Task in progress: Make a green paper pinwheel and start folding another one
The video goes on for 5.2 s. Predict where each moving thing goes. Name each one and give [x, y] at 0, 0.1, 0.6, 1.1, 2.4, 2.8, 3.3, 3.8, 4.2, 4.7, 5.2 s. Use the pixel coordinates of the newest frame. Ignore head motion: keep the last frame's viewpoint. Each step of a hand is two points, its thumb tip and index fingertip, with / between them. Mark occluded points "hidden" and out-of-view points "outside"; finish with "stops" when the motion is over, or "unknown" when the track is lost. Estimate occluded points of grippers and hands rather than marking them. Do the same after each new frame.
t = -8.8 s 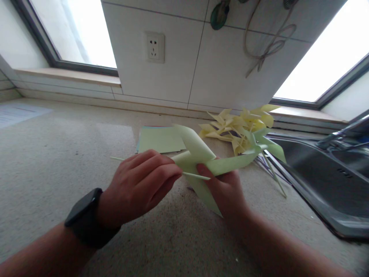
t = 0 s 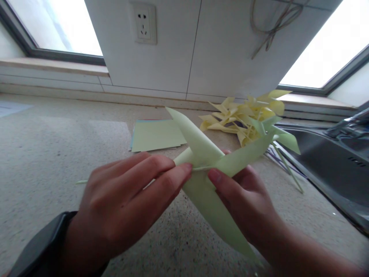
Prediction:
green paper pinwheel: [208, 168] [206, 165] [199, 163] [198, 168] [198, 169] [203, 180] [200, 181] [204, 186] [204, 187] [202, 178] [206, 152]
thin green stick: [147, 174] [147, 172] [141, 170] [139, 172] [145, 166] [149, 174] [148, 177] [147, 178] [146, 180] [149, 170] [157, 156]
left hand: [179, 183]/[186, 172] [178, 179]/[183, 169] [173, 174]/[178, 166] [173, 180]/[179, 173] [170, 171]/[177, 161] [174, 182]/[182, 172] [175, 188]/[185, 178] [176, 188]/[187, 178] [179, 192]/[191, 181] [173, 181]/[182, 169] [157, 164]/[163, 160]
right hand: [208, 167]/[211, 158] [210, 165]/[223, 147] [208, 163]/[209, 154] [203, 170]/[202, 171] [214, 183]/[202, 164] [211, 171]/[208, 173] [203, 174]/[210, 178] [203, 175]/[209, 178] [200, 177]/[210, 181] [204, 173]/[210, 173] [214, 154]/[222, 145]

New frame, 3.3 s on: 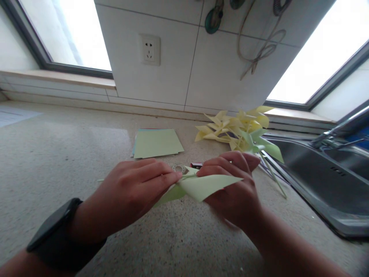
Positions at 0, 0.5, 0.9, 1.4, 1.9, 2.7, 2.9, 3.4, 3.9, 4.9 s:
green paper pinwheel: [193, 183] [196, 187] [196, 188] [194, 181] [199, 159] [203, 146] [201, 146] [201, 144] [210, 143] [208, 139]
thin green stick: [150, 178] [149, 179] [149, 180] [151, 173] [157, 162] [175, 161] [175, 160] [174, 161] [175, 156] [176, 155]
left hand: [172, 188]/[181, 180] [173, 188]/[182, 180] [175, 191]/[185, 183] [171, 182]/[178, 173] [157, 168]/[162, 165] [171, 169]/[173, 166] [171, 168]/[174, 166] [171, 170]/[177, 166] [167, 165]/[174, 159] [168, 167]/[176, 158]
right hand: [195, 177]/[201, 180] [196, 178]/[201, 181] [193, 180]/[201, 183] [197, 176]/[202, 177] [206, 161]/[212, 153] [221, 144]/[220, 143] [219, 145]/[219, 145] [223, 142]/[222, 141] [227, 143]/[222, 148] [217, 156]/[212, 149]

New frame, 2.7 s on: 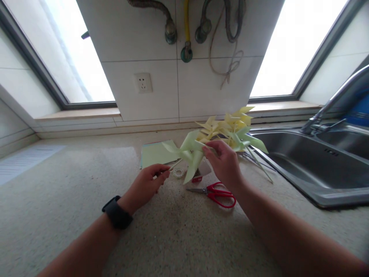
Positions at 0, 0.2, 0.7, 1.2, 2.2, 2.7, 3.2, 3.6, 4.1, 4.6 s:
green paper pinwheel: [192, 152] [191, 152] [190, 150] [197, 148] [194, 145] [196, 146] [208, 147] [210, 147] stops
thin green stick: [173, 166] [173, 165] [172, 166] [172, 162] [172, 161] [173, 162] [180, 167] [182, 169] stops
left hand: [170, 173]/[172, 171] [170, 172]/[173, 171] [170, 173]/[175, 170] [166, 170]/[171, 165] [167, 171]/[172, 164] [168, 173]/[174, 164] [170, 178]/[179, 168] [172, 180]/[180, 170] stops
right hand: [205, 148]/[205, 147] [203, 148]/[205, 148] [205, 146]/[206, 145] [209, 146]/[207, 150] [203, 157]/[198, 153] [208, 153]/[201, 150] [202, 152]/[202, 147] [203, 152]/[201, 146] stops

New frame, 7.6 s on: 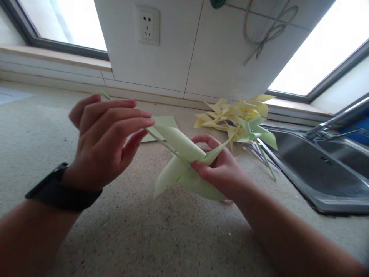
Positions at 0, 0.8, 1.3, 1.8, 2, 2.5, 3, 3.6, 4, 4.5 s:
green paper pinwheel: [191, 164] [192, 162] [195, 159] [200, 148] [200, 145] [203, 138] [210, 143] [215, 136] [215, 135] [209, 130]
thin green stick: [150, 132] [147, 129] [151, 132] [154, 131] [154, 129] [155, 131] [162, 138] [167, 142] [168, 143] [174, 147]
left hand: [141, 133]/[150, 125] [143, 132]/[145, 124] [137, 131]/[145, 130] [142, 134]/[147, 130] [142, 133]/[146, 129] [144, 135]/[147, 130] [152, 142]/[156, 137] [157, 149]/[162, 145] [158, 150]/[162, 145] [168, 154]/[169, 153]
right hand: [189, 167]/[191, 146] [190, 165]/[205, 152] [201, 154]/[203, 145] [226, 125]/[205, 133] [217, 135]/[220, 127] [206, 153]/[214, 131] [209, 148]/[215, 140] [213, 143]/[219, 134] [215, 140]/[217, 132] [219, 126]/[217, 124]

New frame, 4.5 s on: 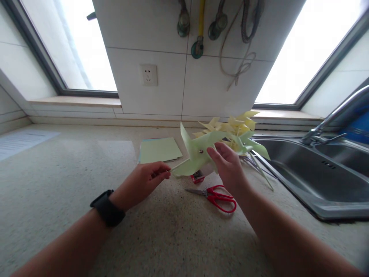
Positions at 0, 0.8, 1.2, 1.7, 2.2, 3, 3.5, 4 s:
green paper pinwheel: [201, 152] [198, 149] [193, 144] [188, 138] [217, 148] [268, 134] [257, 139] [247, 143]
thin green stick: [174, 168] [177, 168] [174, 168] [182, 180] [215, 193] [260, 166] [257, 168] [254, 169]
left hand: [169, 174]/[171, 174] [172, 178]/[173, 175] [171, 176]/[171, 175] [187, 191]/[182, 189] [229, 216]/[219, 208] [171, 224]/[171, 195] stops
right hand: [207, 148]/[207, 146] [210, 148]/[211, 143] [230, 142]/[227, 138] [215, 181]/[213, 182] [213, 231]/[210, 231] [249, 178]/[249, 173] unknown

